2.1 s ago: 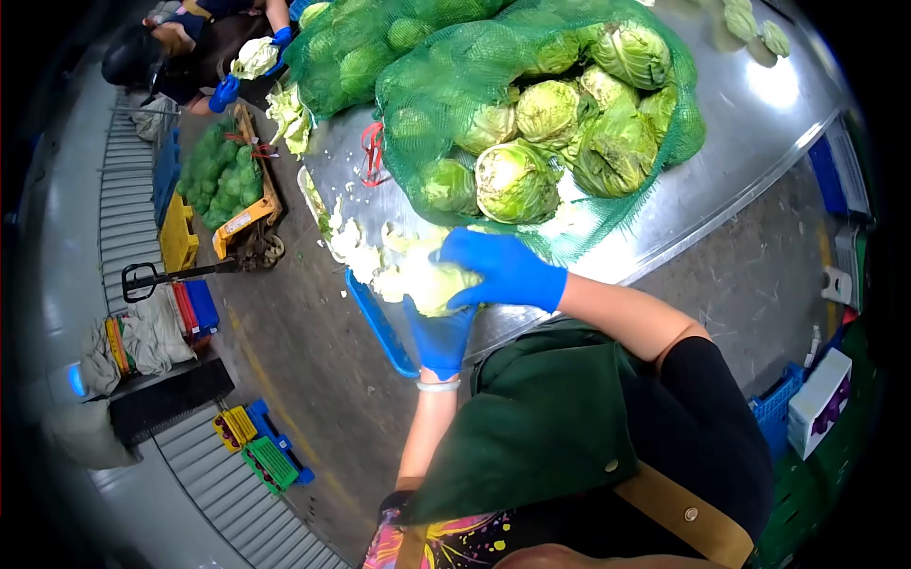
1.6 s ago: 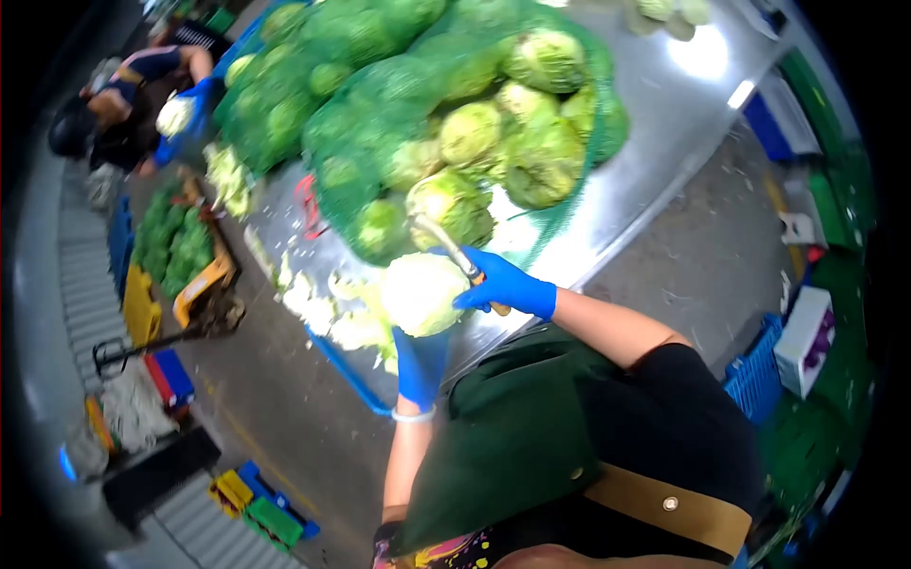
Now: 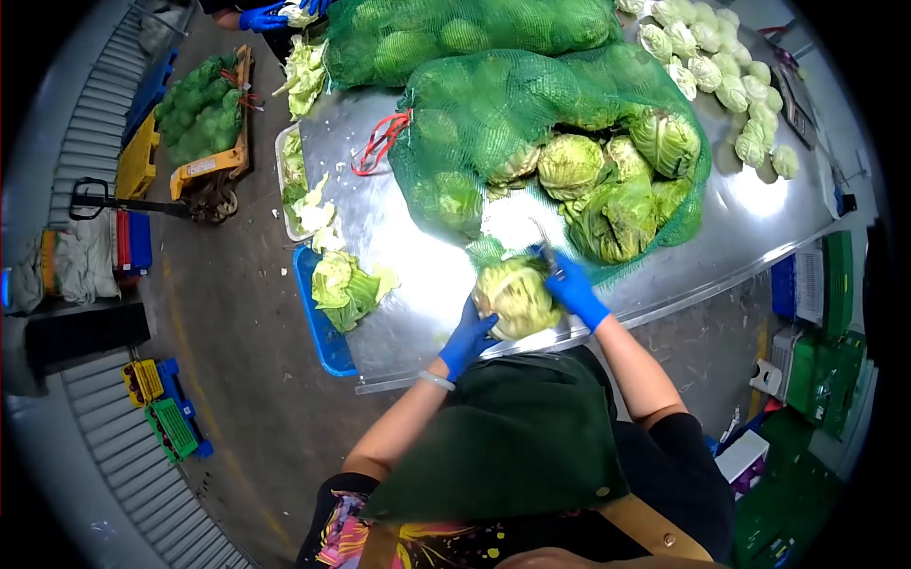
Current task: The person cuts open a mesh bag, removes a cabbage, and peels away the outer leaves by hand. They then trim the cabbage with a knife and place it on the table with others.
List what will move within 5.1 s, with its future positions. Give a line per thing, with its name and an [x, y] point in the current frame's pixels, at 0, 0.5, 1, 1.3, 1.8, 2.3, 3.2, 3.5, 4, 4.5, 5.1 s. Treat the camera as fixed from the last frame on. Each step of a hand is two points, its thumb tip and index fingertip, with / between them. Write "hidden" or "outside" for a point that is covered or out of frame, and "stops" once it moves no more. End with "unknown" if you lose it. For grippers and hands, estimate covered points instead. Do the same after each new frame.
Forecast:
large pale green cabbage: [517, 297] [409, 328] [409, 314] [440, 309] [443, 303] [439, 298] [421, 337] [427, 319] [419, 328] [420, 322] [402, 326]
curved knife with wooden handle: [548, 252] [467, 307] [414, 295] [456, 283] [481, 309] [469, 305] [445, 295] [440, 284] [433, 269] [428, 265] [418, 292]
left hand: [497, 314]/[485, 285] [405, 337]/[372, 296] [409, 327]/[396, 312] [451, 337]/[414, 284] [467, 324]/[411, 285] [469, 317]/[418, 276] [424, 345]/[389, 324] [435, 324]/[404, 299] [424, 346]/[387, 328] [430, 338]/[393, 321] [412, 342]/[354, 322]
right hand: [550, 283]/[538, 256] [454, 323]/[451, 323] [421, 329]/[417, 285] [462, 308]/[460, 282] [491, 330]/[480, 314] [484, 308]/[482, 301] [456, 314]/[445, 298] [437, 295]/[423, 280] [447, 285]/[444, 273] [434, 287]/[437, 265] [426, 313]/[428, 294]

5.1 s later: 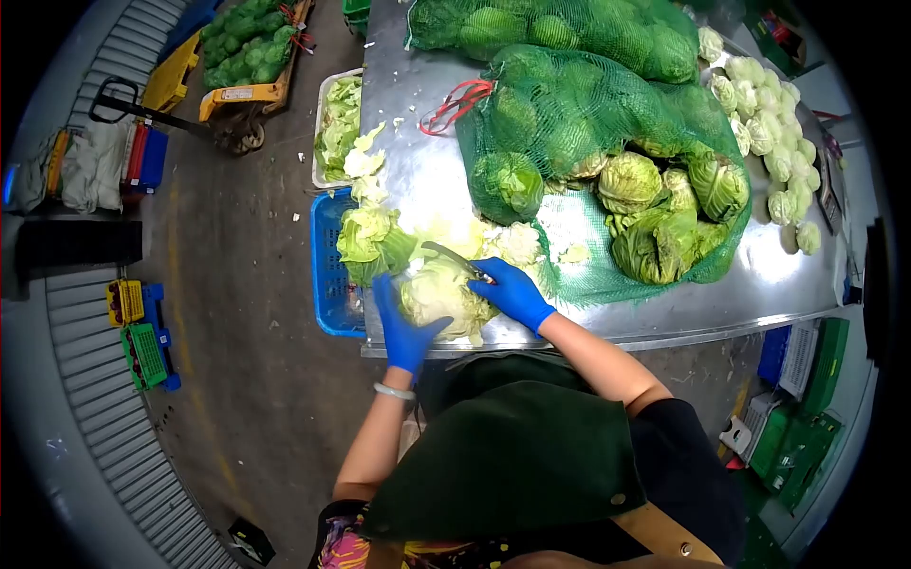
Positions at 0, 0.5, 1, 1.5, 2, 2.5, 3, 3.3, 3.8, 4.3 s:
large pale green cabbage: [440, 294] [455, 297] [467, 299] [456, 301] [473, 310] [451, 285] [445, 296] stops
curved knife with wooden handle: [464, 263] [474, 251] [487, 259] [470, 257] [482, 243] [470, 270] [466, 233] [464, 236] [489, 266] [482, 254]
left hand: [445, 313]/[389, 279] [461, 312]/[418, 280] [468, 305]/[435, 264] [455, 320]/[420, 282] [463, 334]/[461, 281] [464, 291]/[423, 256] [447, 321]/[414, 276] [438, 319]/[405, 286] [443, 309]/[408, 283] [447, 307]/[409, 282]
right hand: [468, 286]/[472, 268] [488, 261]/[485, 244] [493, 282]/[493, 264] [478, 274]/[482, 257] [494, 268]/[490, 248] [484, 286]/[477, 260] [463, 256]/[472, 235] [465, 258]/[477, 232] [484, 285]/[494, 250] [476, 287]/[484, 262]

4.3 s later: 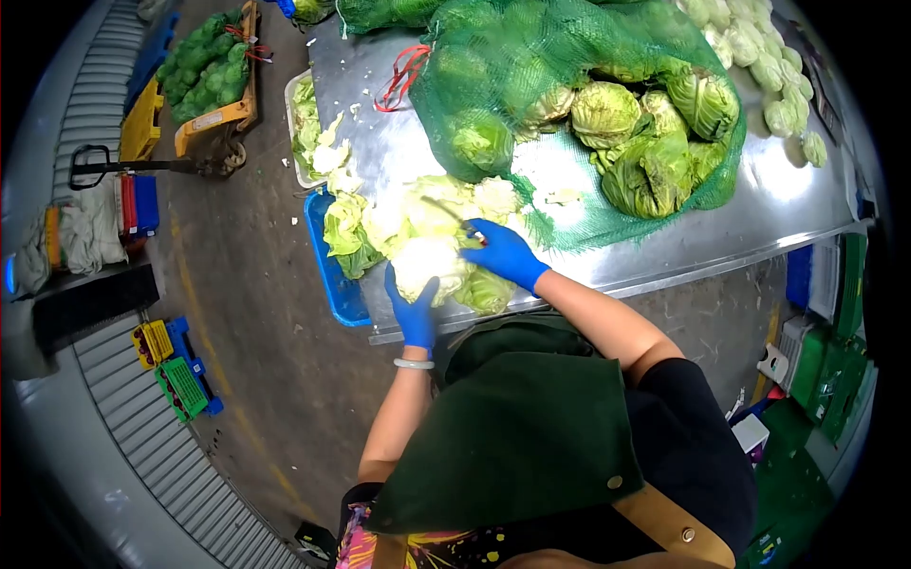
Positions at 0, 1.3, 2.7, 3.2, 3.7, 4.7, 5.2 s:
large pale green cabbage: [428, 269] [417, 261] [451, 263] [448, 255] [391, 251] [414, 255] [588, 229]
curved knife with wooden handle: [461, 220] [422, 218] [451, 218] [466, 198] [479, 191] [513, 173] [615, 267]
left hand: [436, 281]/[394, 263] [408, 272]/[390, 261] [423, 286]/[429, 287] [464, 279]/[414, 236] [361, 286]/[368, 251] [439, 268]/[423, 232] [524, 261]/[529, 240]
right hand: [460, 255]/[466, 227] [431, 236]/[435, 218] [461, 265]/[456, 222] [472, 235]/[473, 211] [443, 265]/[441, 195] [504, 188]/[511, 163] [598, 250]/[583, 214]

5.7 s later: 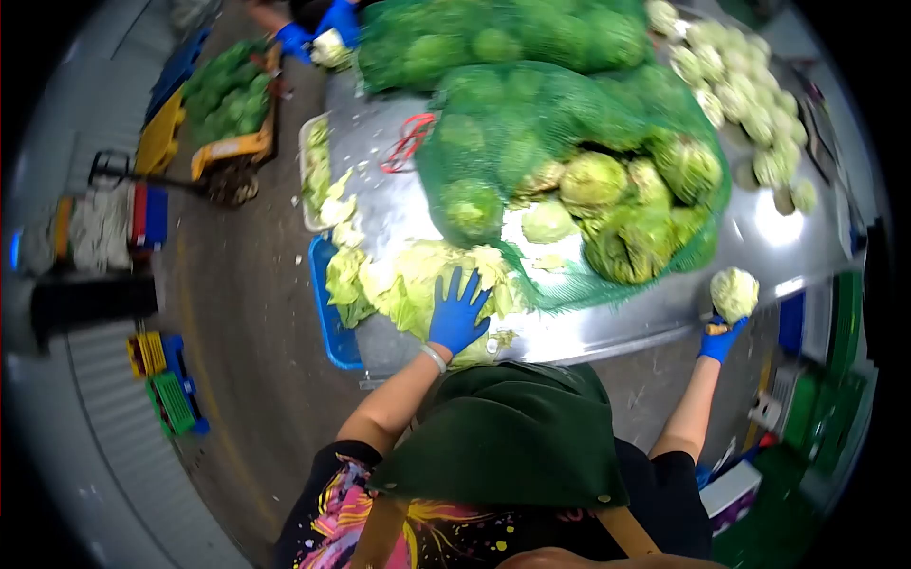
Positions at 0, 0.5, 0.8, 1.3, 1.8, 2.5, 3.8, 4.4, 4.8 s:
large pale green cabbage: [735, 293] [756, 227] stops
leafy green cabbage: [470, 209] [470, 209] [470, 209] [529, 268] [445, 308] [429, 313] [425, 318] [423, 330] [433, 322]
curved knife with wooden handle: [716, 323] [680, 208] [451, 183] [588, 270] [486, 287] [463, 318] [438, 288] [430, 279] [424, 274]
pile of loose cabbage leaves: [431, 287] [342, 288] stops
left hand: [487, 322]/[489, 286] [372, 304]/[365, 280] [439, 256]/[444, 236] [534, 262]/[507, 223] [464, 343]/[410, 294] [454, 333]/[404, 293] [433, 327]/[398, 321] [417, 338]/[385, 320] [439, 338]/[400, 312]
right hand: [742, 318]/[732, 298] [641, 214]/[640, 202] [470, 211]/[467, 197] [568, 303]/[573, 276] [484, 323]/[481, 279] [469, 331]/[466, 323] [445, 303]/[445, 288] [432, 320]/[415, 299] [437, 284]/[432, 273]

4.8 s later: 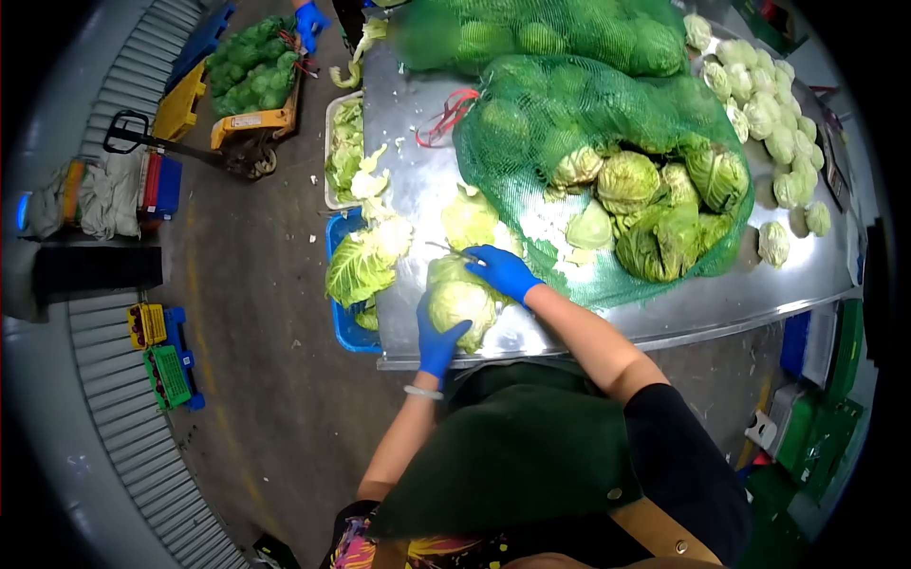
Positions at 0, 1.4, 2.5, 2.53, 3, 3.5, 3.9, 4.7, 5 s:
leafy green cabbage: [461, 304] [465, 290] [478, 327] [479, 327] [437, 286] [463, 268] [467, 268] [459, 305] [451, 308]
curved knife with wooden handle: [458, 253] [476, 279] [497, 304] [499, 305] [494, 283] [478, 251] [481, 244] [486, 232] [485, 289]
left hand: [468, 320]/[429, 291] [461, 279]/[438, 266] [406, 300]/[383, 295] [422, 305]/[396, 295] [425, 296]/[437, 283] [482, 296]/[440, 243] [492, 289]/[442, 247] [463, 337]/[439, 287] [459, 305]/[431, 283]
right hand: [471, 265]/[465, 253] [501, 294]/[489, 270] [489, 337]/[476, 296] [487, 332]/[478, 295] [480, 296]/[492, 271] [498, 277]/[495, 256] [493, 250]/[487, 226] [474, 242]/[481, 221] [468, 317]/[479, 275]

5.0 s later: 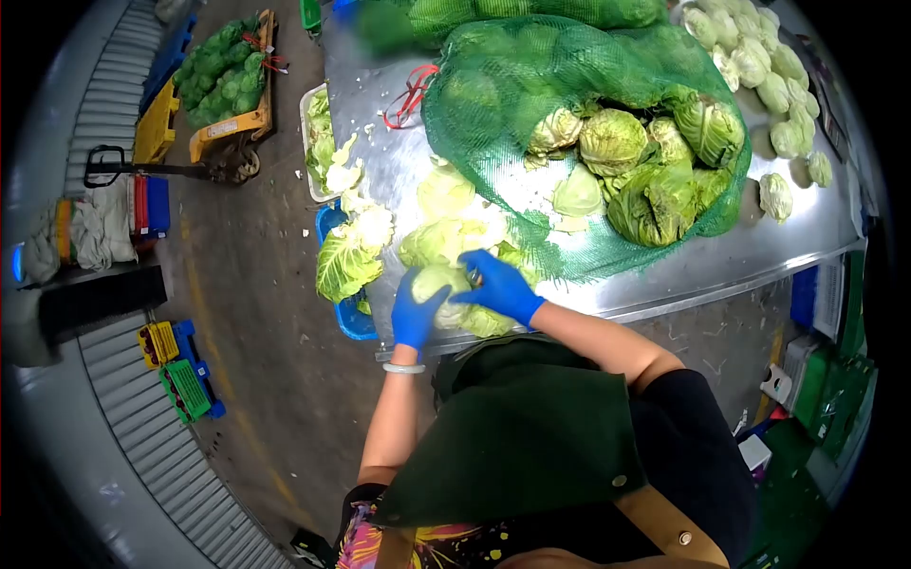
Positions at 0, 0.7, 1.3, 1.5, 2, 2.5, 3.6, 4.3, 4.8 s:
leafy green cabbage: [440, 293] [434, 286] [464, 282] [455, 256] [475, 259] [460, 281] [447, 306] [413, 299] [610, 263]
curved knife with wooden handle: [470, 272] [512, 215] [471, 248] [468, 255] [466, 253] [464, 251] [478, 244] [529, 251] [645, 231]
left hand: [446, 291]/[416, 270] [438, 302]/[405, 269] [478, 311]/[439, 264] [484, 283]/[428, 242] [497, 281]/[442, 242] [475, 310]/[427, 259] [429, 306]/[420, 266] [448, 307]/[436, 273] [510, 280]/[512, 257]
right hand: [454, 303]/[462, 258] [510, 225]/[512, 210] [476, 285]/[469, 245] [495, 277]/[481, 250] [499, 225]/[489, 199] [470, 271]/[469, 225] [480, 265]/[488, 226] [511, 282]/[505, 234] [625, 274]/[609, 256]

